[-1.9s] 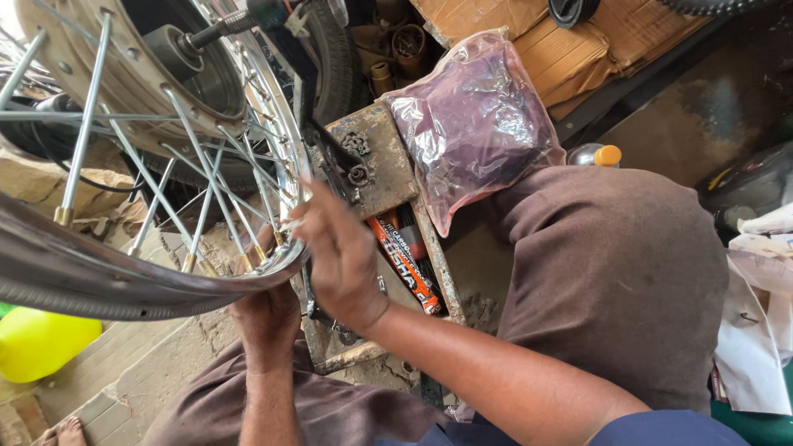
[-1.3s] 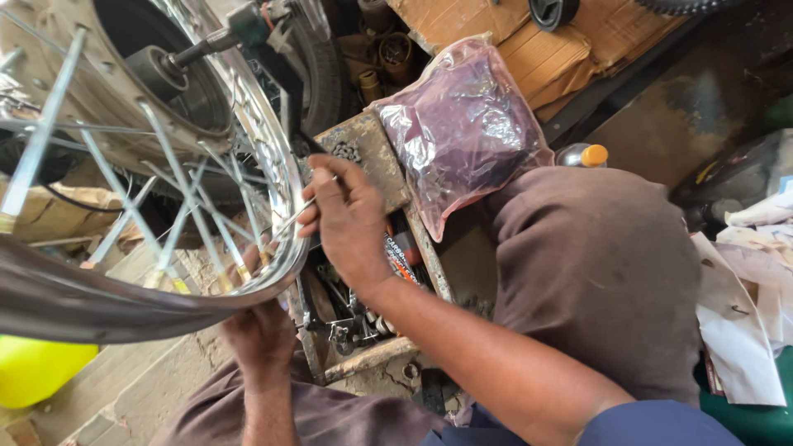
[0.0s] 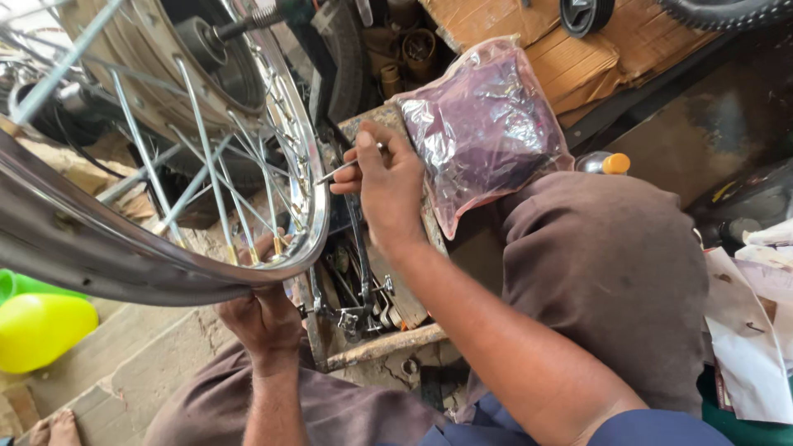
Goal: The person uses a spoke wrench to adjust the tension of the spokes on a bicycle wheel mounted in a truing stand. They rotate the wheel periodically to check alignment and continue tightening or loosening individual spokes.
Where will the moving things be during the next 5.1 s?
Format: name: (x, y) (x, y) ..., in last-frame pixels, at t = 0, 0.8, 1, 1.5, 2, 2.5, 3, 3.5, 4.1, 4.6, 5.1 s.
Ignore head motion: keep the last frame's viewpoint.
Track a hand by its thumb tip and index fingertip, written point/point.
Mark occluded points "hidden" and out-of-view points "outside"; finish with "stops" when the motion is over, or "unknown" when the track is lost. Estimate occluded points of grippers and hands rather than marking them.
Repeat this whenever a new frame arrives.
silver spoked wheel: (161, 99) (147, 90) (155, 75) (123, 79) (186, 20) outside outside outside outside outside outside
small metal spoke wrench: (343, 168) (312, 202) (330, 198) (380, 134) hidden hidden hidden hidden hidden hidden hidden
left hand: (257, 271)/(270, 237) (270, 257)/(271, 245) (263, 256)/(273, 238) (205, 297)/(244, 235) (188, 140)/(230, 138) (212, 164)/(219, 152) (217, 234)/(222, 227) (151, 361)/(152, 366) outside/(141, 412) (195, 308)/(192, 309) (135, 133)/(100, 93)
right hand: (360, 141)/(352, 132) (322, 167)/(305, 172) (357, 156)/(343, 159) (348, 123)/(350, 115) (265, 23)/outside outside outside outside outside outside (263, 36)/outside

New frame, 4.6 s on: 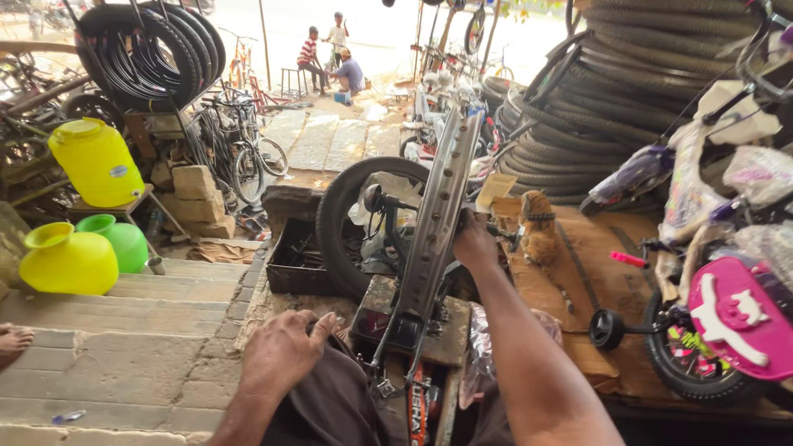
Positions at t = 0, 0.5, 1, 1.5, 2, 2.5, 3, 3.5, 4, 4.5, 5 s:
silver spoked wheel: (440, 211) (449, 220) (424, 225) (425, 226) (443, 226) (437, 215) (425, 213) (400, 242) stops
small metal spoke wrench: hidden hidden hidden hidden hidden (473, 239) (450, 288) (431, 330) stops
left hand: (332, 317)/(309, 321) (381, 235)/(381, 216) (405, 231)/(415, 223) (397, 228)/(404, 213) (401, 229)/(411, 212) (398, 202)/(405, 195) (413, 217)/(411, 233) (354, 378)/(352, 369) (382, 361)/(383, 353) stops
right hand: (447, 216)/(455, 203) (442, 243)/(449, 217) (444, 249)/(452, 231) (450, 246)/(453, 229) (448, 246)/(455, 226) (474, 264)/(473, 244) (450, 336)/(448, 330) (435, 334)/(438, 336) stops

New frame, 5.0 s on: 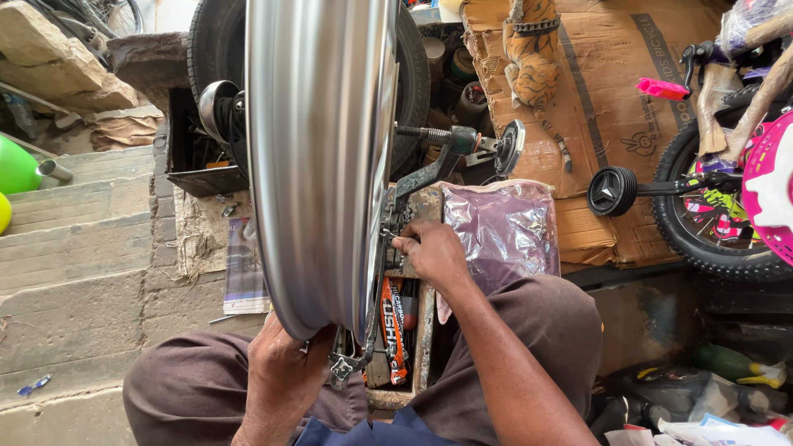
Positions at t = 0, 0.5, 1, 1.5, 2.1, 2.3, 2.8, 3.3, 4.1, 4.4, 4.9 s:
silver spoked wheel: (321, 134) (321, 134) (321, 134) (310, 137) (299, 130) (286, 123) (285, 123) (291, 126) (265, 115) (265, 116) (277, 124)
small metal spoke wrench: (389, 233) (390, 234) (390, 235) (388, 234) (392, 227) (388, 240) (371, 260) (353, 305) (361, 301) (349, 284) (343, 297)
left hand: (329, 326)/(329, 318) (331, 323)/(331, 323) (327, 327)/(329, 322) (322, 337)/(315, 318) (304, 285)/(287, 282) (295, 288)/(286, 280) (320, 323)/(313, 308) (278, 266)/(290, 265) (302, 317)/(300, 296) (309, 317)/(314, 298) (312, 319)/(321, 305)
right hand: (393, 241)/(404, 240) (393, 241)/(404, 242) (392, 242)/(404, 243) (392, 242)/(402, 246) (399, 238)/(406, 241) (400, 246)/(402, 242) (398, 279)/(383, 260) (396, 332)/(374, 303) (369, 309)/(364, 303) (364, 294)/(351, 289) (356, 307)/(352, 285)

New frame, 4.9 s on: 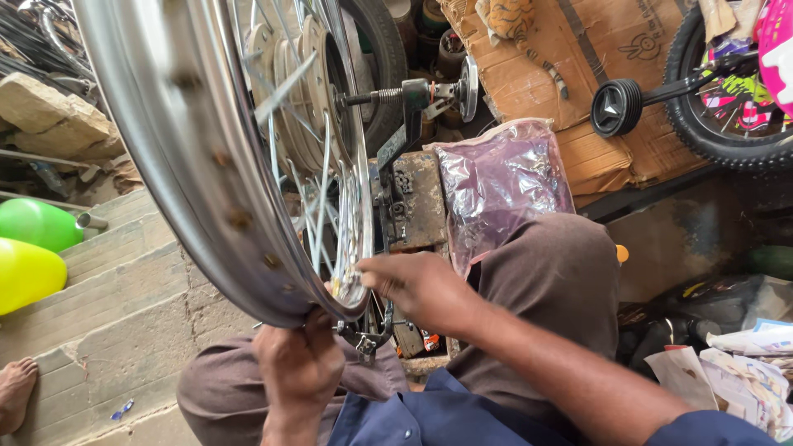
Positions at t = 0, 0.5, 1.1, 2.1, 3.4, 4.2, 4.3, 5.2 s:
small metal spoke wrench: (352, 274) (341, 265) (357, 247) (369, 262) (378, 275) (356, 266) (360, 266) (364, 252)
left hand: (321, 300)/(329, 285) (275, 285)/(297, 273) (330, 297)/(333, 270) (322, 297)/(326, 282) (333, 299)/(328, 284) (332, 291)/(338, 271) (334, 289)/(338, 271) (327, 299)/(335, 279)
right hand: (365, 281)/(359, 261) (352, 283)/(332, 257) (368, 250)/(367, 237) (381, 266)/(373, 256) (389, 285)/(389, 278) (382, 276)/(386, 273) (388, 279)/(392, 275) (393, 266)/(391, 258)

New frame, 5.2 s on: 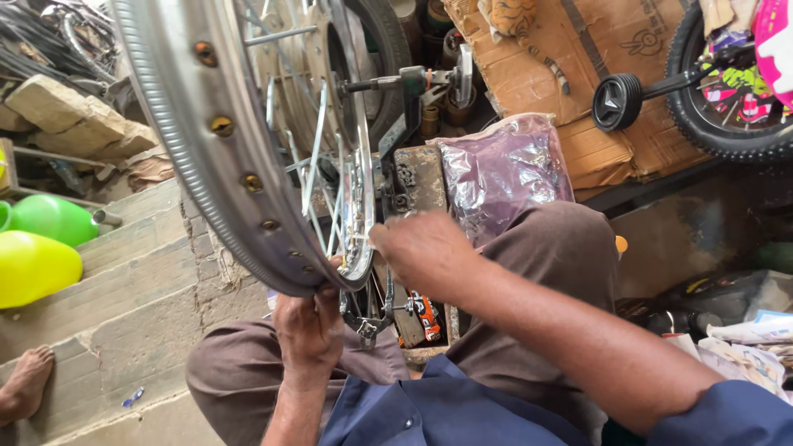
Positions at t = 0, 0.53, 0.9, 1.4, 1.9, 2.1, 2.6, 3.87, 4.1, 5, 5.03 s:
silver spoked wheel: (260, 99) (272, 86) (304, 97) (329, 101) (329, 101) (329, 101) (329, 101) (280, 126) (268, 126) (225, 125) (223, 125)
small metal spoke wrench: (364, 238) (353, 270) (378, 231) (402, 194) (404, 199) (404, 199) (407, 200) (394, 200) (393, 200) (383, 250) (380, 251)
left hand: (327, 279)/(336, 262) (244, 202)/(274, 234) (199, 43)/(217, 104) (337, 287)/(324, 263) (328, 284)/(318, 254) (329, 275)/(320, 250) (343, 280)/(337, 261) (296, 277)/(278, 268) (250, 228)/(246, 234) (301, 215)/(335, 213) (302, 217)/(333, 213)
right hand: (392, 252)/(391, 244) (370, 268)/(366, 269) (430, 164)/(429, 156) (403, 198)/(407, 194) (404, 204)/(409, 193) (405, 203)/(406, 193) (408, 204)/(406, 200) (399, 207)/(407, 198) (395, 206)/(403, 199) (391, 248)/(386, 248) (389, 248)/(383, 248)

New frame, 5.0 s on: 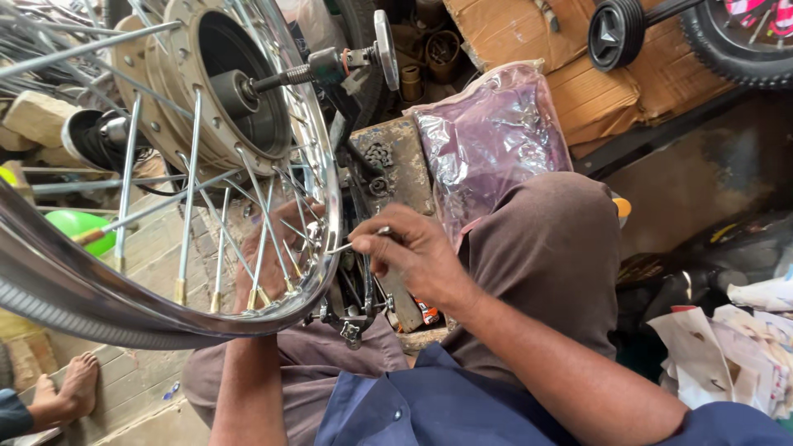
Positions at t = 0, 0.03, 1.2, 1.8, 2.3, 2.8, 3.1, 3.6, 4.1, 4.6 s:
silver spoked wheel: (180, 124) (177, 124) (174, 119) (173, 117) (175, 115) (172, 110) (171, 105) (181, 108) (177, 111) (174, 107)
small metal spoke wrench: (351, 244) (346, 246) (332, 245) (313, 262) (308, 268) (350, 234) (285, 298) (324, 243) (314, 263) (342, 220)
left hand: (266, 214)/(306, 204) (267, 216)/(304, 205) (240, 226)/(273, 193) (243, 217)/(279, 192) (238, 220)/(276, 193) (238, 213)/(292, 205) (239, 228)/(271, 193) (241, 212)/(295, 210) (238, 218)/(275, 196) (222, 221)/(273, 201)
right hand: (358, 241)/(354, 240) (354, 243)/(350, 242) (354, 222)/(335, 214) (322, 242)/(303, 235) (328, 250)/(315, 234) (362, 218)/(353, 202) (303, 313)/(299, 275) (357, 202)/(341, 194) (324, 248)/(313, 236) (354, 200)/(347, 192)

